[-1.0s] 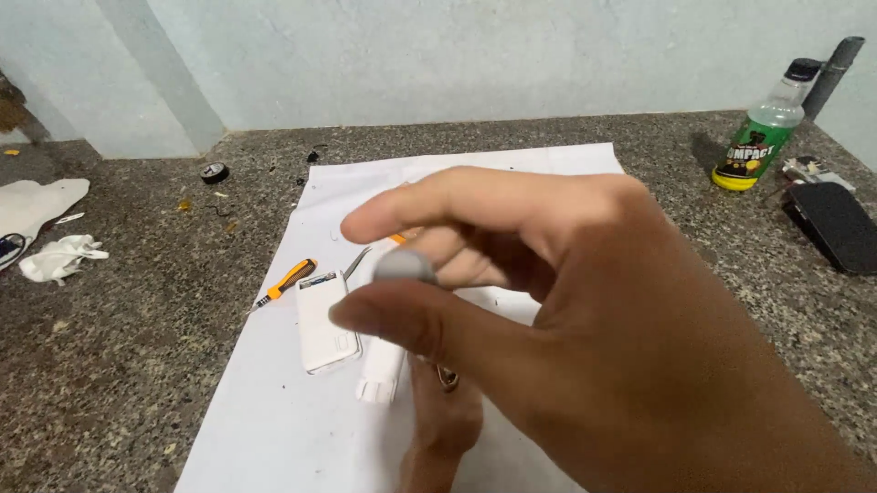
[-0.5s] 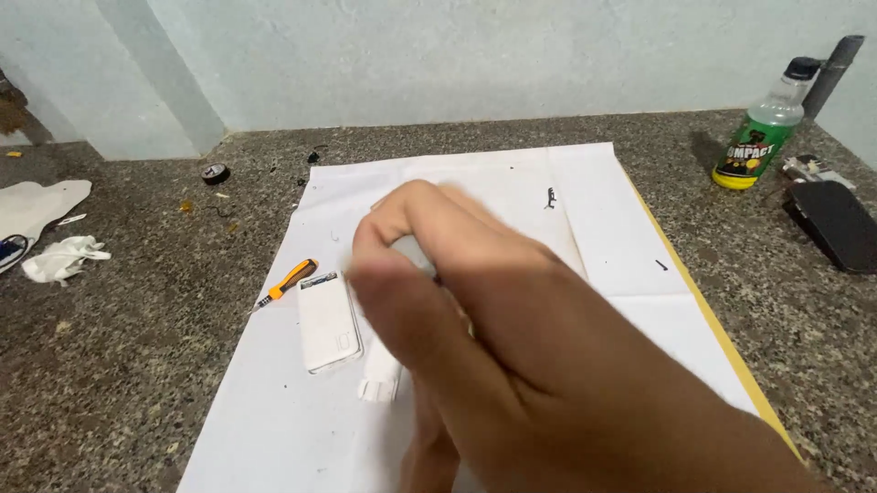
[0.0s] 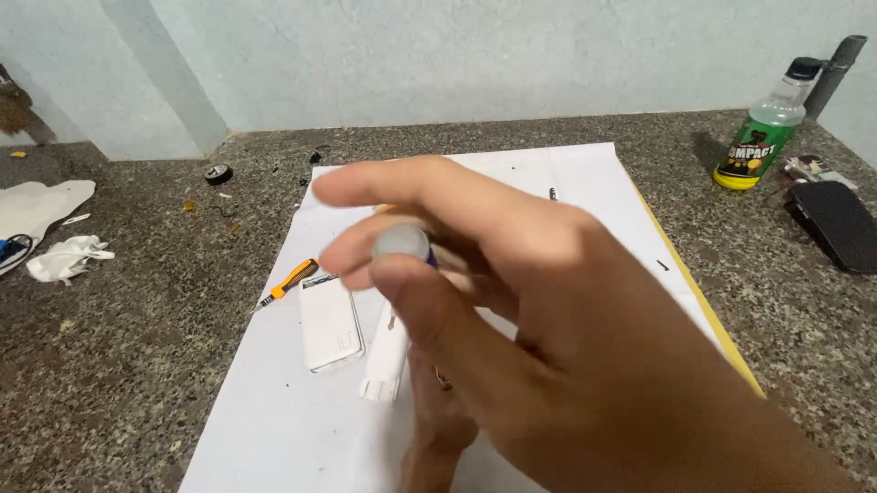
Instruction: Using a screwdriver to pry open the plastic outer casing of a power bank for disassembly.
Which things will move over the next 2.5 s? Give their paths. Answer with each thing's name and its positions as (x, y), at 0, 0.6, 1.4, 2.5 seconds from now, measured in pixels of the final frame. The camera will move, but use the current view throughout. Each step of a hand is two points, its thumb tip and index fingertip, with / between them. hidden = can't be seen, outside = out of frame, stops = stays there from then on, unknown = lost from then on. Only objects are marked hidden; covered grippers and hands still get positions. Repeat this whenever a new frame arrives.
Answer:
gray-capped screwdriver: (407, 255) (667, 395) (641, 346) (518, 274)
power bank with open-ended casing: (443, 377) (449, 341) (456, 343) (406, 358)
left hand: (476, 483)/(467, 472) (467, 347)/(461, 349) (482, 349)/(469, 347) (435, 374)/(426, 343)
right hand: (451, 278)/(402, 281) (465, 394)/(464, 390) (470, 385)/(482, 388) (501, 288)/(511, 306)

